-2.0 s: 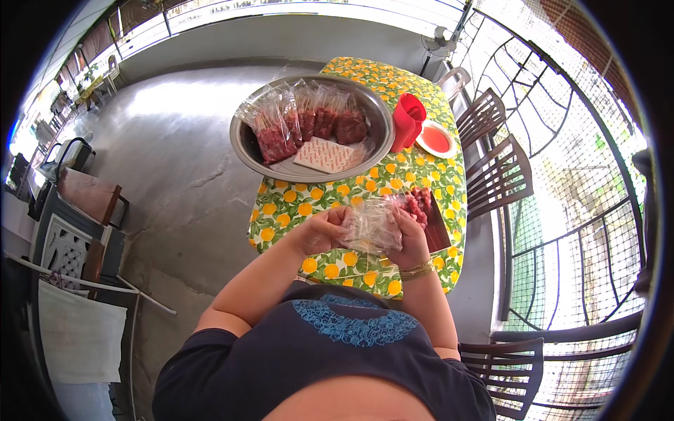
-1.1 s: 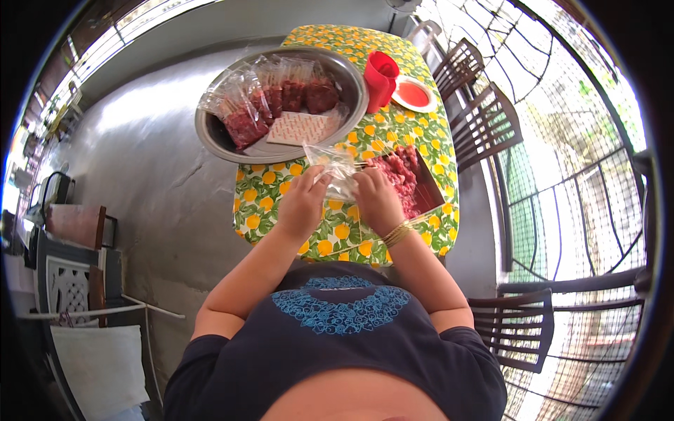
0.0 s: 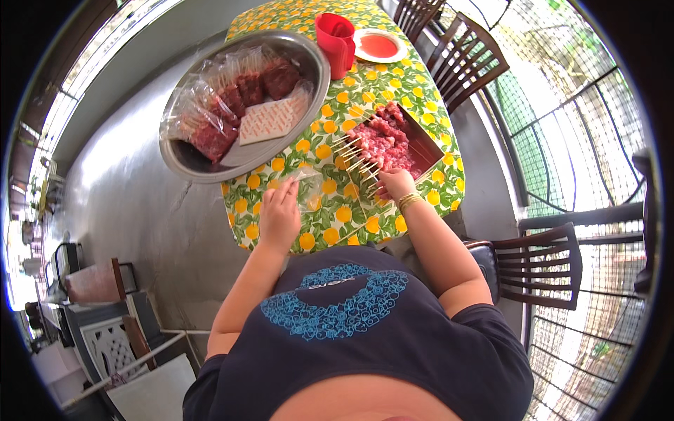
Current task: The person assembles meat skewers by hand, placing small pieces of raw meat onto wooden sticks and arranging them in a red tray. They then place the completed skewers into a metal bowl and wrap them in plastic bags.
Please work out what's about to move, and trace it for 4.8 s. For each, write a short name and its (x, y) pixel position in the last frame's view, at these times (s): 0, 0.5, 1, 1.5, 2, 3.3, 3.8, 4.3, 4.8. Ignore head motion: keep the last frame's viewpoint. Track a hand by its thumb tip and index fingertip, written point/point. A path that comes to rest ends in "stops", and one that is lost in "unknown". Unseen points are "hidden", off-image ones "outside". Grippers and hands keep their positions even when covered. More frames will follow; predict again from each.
clear plastic bag: (303, 188) (304, 178) (308, 180) (314, 171) (310, 166) (302, 177) stops
raw meat skewer: hidden (391, 168) (387, 164) (356, 178) (324, 182) (309, 175) stops
raw meat skewer: hidden hidden hidden hidden hidden (406, 178) (398, 173) (401, 170) (364, 177)
left hand: (292, 204)/(297, 183) (291, 188)/(298, 169) (294, 189)/(302, 172) (304, 182)/(310, 167) (305, 200)/(316, 185) (298, 209)/(306, 204) (298, 208)/(305, 204) (297, 208)/(305, 203) (299, 200)/(309, 189)
right hand: (378, 171)/(378, 179) (371, 166)/(375, 171) (388, 167)/(386, 165) (370, 217)/(365, 214) (334, 211)/(334, 211) (390, 192)/(389, 194) (387, 192)/(390, 198) (397, 182)/(399, 190) (371, 208)/(368, 216)

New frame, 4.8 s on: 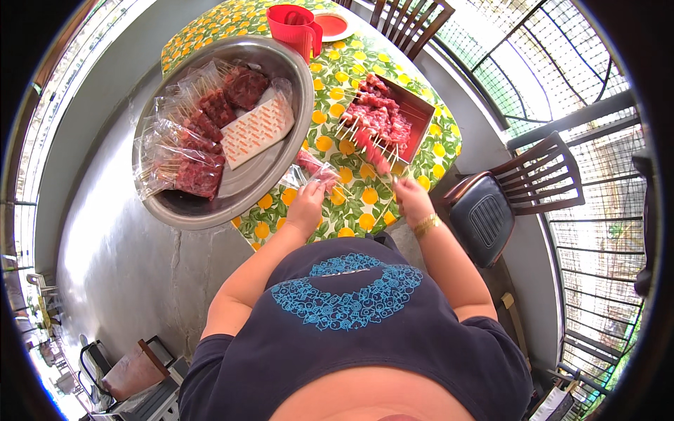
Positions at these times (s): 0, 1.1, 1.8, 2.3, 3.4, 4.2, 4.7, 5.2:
clear plastic bag: (312, 172) (310, 179) (305, 183) (309, 180) (307, 178) (308, 177) (308, 181) (309, 185)
raw meat skewer: (374, 154) (317, 175) (308, 177) (312, 172) hidden hidden hidden hidden
raw meat skewer: hidden hidden hidden hidden (399, 140) (387, 159) (316, 188) hidden
left hand: (318, 200)/(324, 186) (324, 214)/(330, 195) (319, 215)/(325, 197) (323, 212)/(330, 197) (321, 211)/(327, 195) (323, 209)/(322, 191) (326, 211)/(325, 192) (330, 214)/(330, 196)
right hand: (394, 181)/(393, 189) (350, 194)/(349, 190) (350, 186)/(351, 184) (351, 188)/(354, 186) (344, 197)/(346, 194) (397, 190)/(400, 191) (353, 209)/(352, 209) (358, 171)/(359, 171)

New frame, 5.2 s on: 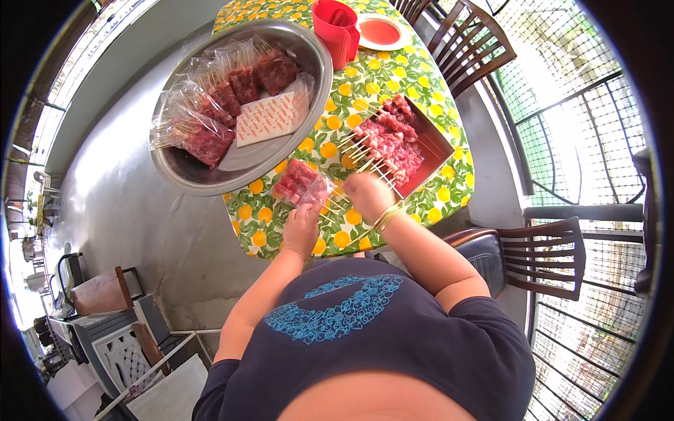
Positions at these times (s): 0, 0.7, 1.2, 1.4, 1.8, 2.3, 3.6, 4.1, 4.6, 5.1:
pair of raw meat skewers: hidden (385, 112) (394, 129) (395, 153) (395, 158) (335, 204) hidden hidden hidden hidden
raw meat skewer: hidden hidden hidden hidden hidden hidden (400, 114) (405, 135) (409, 157) (410, 166)
raw meat skewer: hidden hidden hidden hidden hidden hidden (407, 114) (414, 134) (420, 156) (415, 162)
raw meat skewer: hidden hidden hidden hidden hidden hidden hidden hidden (406, 163) (413, 177)
left hand: (313, 218)/(318, 203) (312, 213)/(314, 207) (313, 208)/(312, 203) stops
right hand: (352, 188)/(353, 188) (357, 107)/(359, 106) (432, 128)/(429, 132) (419, 176)/(419, 175) (414, 191)/(413, 193) (369, 226)/(367, 227) (395, 89)/(400, 89) (393, 80)/(393, 79) (456, 161)/(453, 165) (431, 192)/(435, 193)

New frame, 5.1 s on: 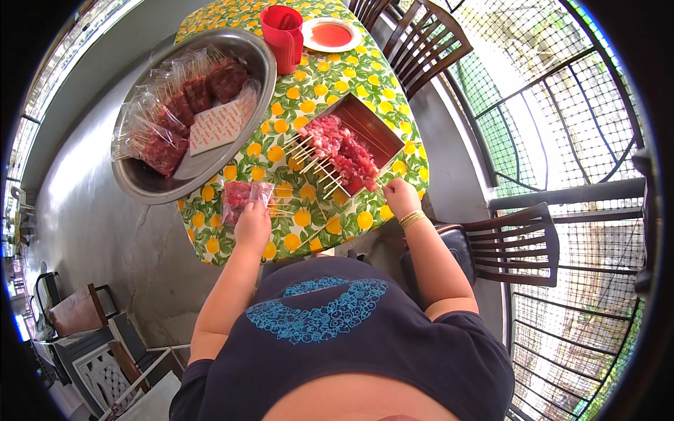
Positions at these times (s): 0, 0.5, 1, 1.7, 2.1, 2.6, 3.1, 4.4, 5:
clear plastic bag: (246, 200) (247, 200) (246, 200) (247, 201) (247, 201) (246, 202) (247, 201) (253, 216) (237, 201)
raw meat skewer: (360, 164) (358, 166) (304, 201) (255, 194) hidden hidden hidden hidden hidden
raw meat skewer: (365, 160) (367, 156) (367, 156) (367, 156) (367, 156) (309, 196) (257, 197) hidden hidden
left hand: (267, 212)/(263, 210) (266, 211)/(262, 210) (263, 208)/(260, 207) (271, 213)/(266, 212) (268, 219)/(263, 218) (264, 218)/(260, 218) (268, 222)/(265, 221) (233, 221)/(227, 222) (213, 210)/(211, 205)
right hand: (383, 188)/(388, 189) (385, 180)/(383, 182) (345, 214)/(345, 218) (295, 188)/(297, 186) (388, 181)/(392, 179) (359, 211)/(356, 211) (295, 209)/(291, 207) (258, 194)/(263, 191) (260, 177)/(255, 169)

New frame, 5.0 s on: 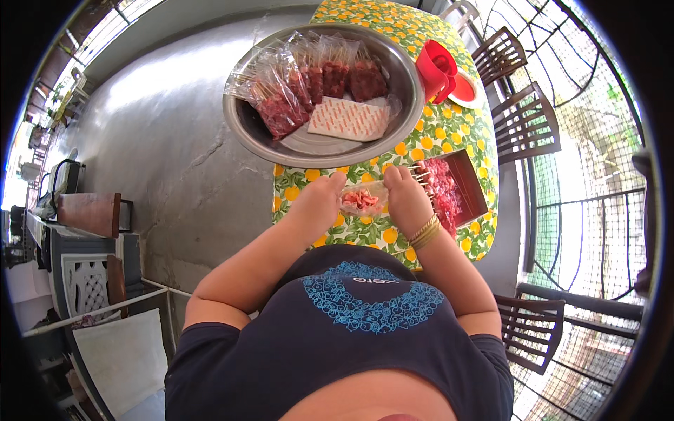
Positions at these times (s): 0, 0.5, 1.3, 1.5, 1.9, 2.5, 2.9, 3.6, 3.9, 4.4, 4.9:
clear plastic bag: (362, 199) (354, 200) (359, 198) (361, 199) (357, 196) (359, 160) (310, 105) (277, 110) stops
left hand: (337, 196)/(338, 191) (320, 198)/(329, 194) (337, 194)/(336, 190) (339, 201)/(345, 179) (347, 216)/(356, 174) (354, 161)/(363, 136) (299, 84)/(302, 80) (245, 97)/(246, 96) (277, 113)/(283, 110) (292, 145)/(312, 131) (292, 155)/(303, 143)
right hand: (389, 189)/(389, 180) (392, 209)/(387, 206) (381, 222)/(394, 203) (355, 216)/(373, 188) (364, 209)/(367, 201) (384, 157)/(377, 146) (398, 92)/(392, 92) (381, 102)/(390, 102) (378, 120)/(384, 120) (386, 124)/(390, 120) (383, 118)/(391, 117)

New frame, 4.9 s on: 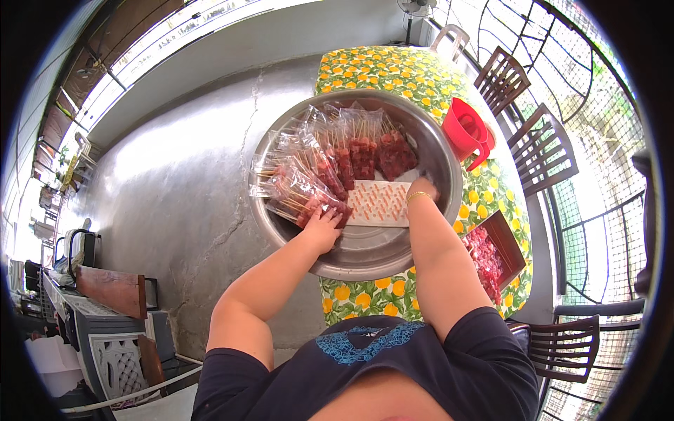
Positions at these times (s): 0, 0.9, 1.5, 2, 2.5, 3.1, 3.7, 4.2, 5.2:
clear plastic bag: (409, 177) (424, 211) (448, 318) (448, 302) (454, 309) (465, 303) (494, 292) (496, 314) (472, 305)
left hand: (332, 247)/(340, 231) (392, 227)/(399, 193) (442, 332)/(433, 323) (435, 312)/(434, 306) (438, 299)/(436, 297) (456, 313)/(456, 313) (454, 296)/(450, 294) (472, 328)/(480, 318) (453, 326)/(465, 316)
right hand: (414, 189)/(421, 185) (503, 219)/(494, 217) (451, 328)/(449, 314) (458, 317)/(462, 309) (462, 325)/(462, 322) (489, 294)/(486, 294) (504, 305)/(505, 305) (523, 297)/(515, 297) (488, 294)/(493, 285)

